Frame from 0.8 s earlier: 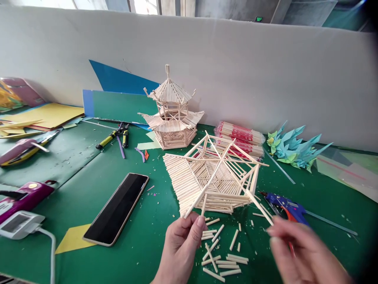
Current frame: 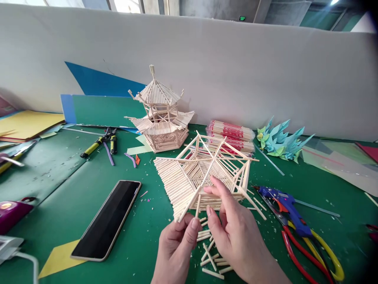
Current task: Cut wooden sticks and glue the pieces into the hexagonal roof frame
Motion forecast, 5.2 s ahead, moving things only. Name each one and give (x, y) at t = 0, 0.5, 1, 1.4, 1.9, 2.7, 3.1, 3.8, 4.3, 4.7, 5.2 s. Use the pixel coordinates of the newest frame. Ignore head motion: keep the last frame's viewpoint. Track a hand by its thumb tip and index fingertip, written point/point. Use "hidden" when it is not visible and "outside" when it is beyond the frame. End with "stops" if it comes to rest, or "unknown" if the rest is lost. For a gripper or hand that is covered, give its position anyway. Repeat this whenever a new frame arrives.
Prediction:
left hand: (198, 220)/(199, 242) (199, 219)/(200, 241) (197, 219)/(200, 240) (199, 219)/(202, 238) (197, 218)/(202, 237) (197, 220)/(200, 243) (198, 220)/(202, 241) (198, 221)/(200, 246) (199, 217)/(204, 234) stops

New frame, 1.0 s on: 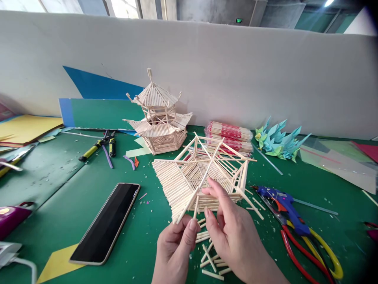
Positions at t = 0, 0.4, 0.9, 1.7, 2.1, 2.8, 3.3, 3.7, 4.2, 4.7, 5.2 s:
left hand: (195, 221)/(198, 242) (197, 220)/(200, 240) (195, 220)/(200, 238) (195, 221)/(198, 244) (196, 221)/(201, 242) (196, 222)/(199, 247) (197, 218)/(203, 235) stops

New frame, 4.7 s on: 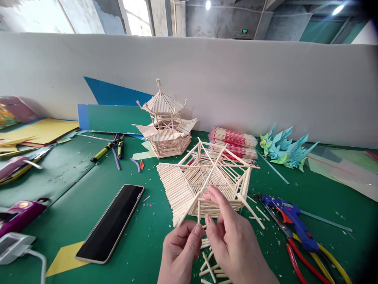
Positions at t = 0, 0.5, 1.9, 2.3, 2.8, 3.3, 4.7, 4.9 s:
left hand: (202, 225)/(205, 244) (200, 225)/(203, 242) (202, 213)/(199, 235) (201, 213)/(198, 238) (202, 214)/(198, 237) (202, 212)/(199, 233) (195, 213)/(197, 238) (194, 216)/(202, 232)

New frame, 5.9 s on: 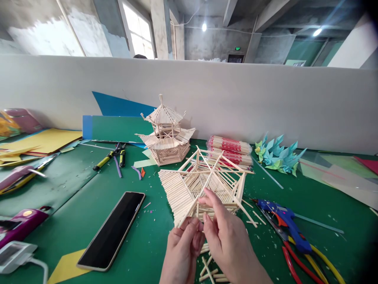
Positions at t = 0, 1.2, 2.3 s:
left hand: (199, 218)/(197, 240) (184, 236)/(196, 246) outside
right hand: (211, 217)/(205, 190) (240, 237)/(241, 213) (246, 279)/(238, 264)

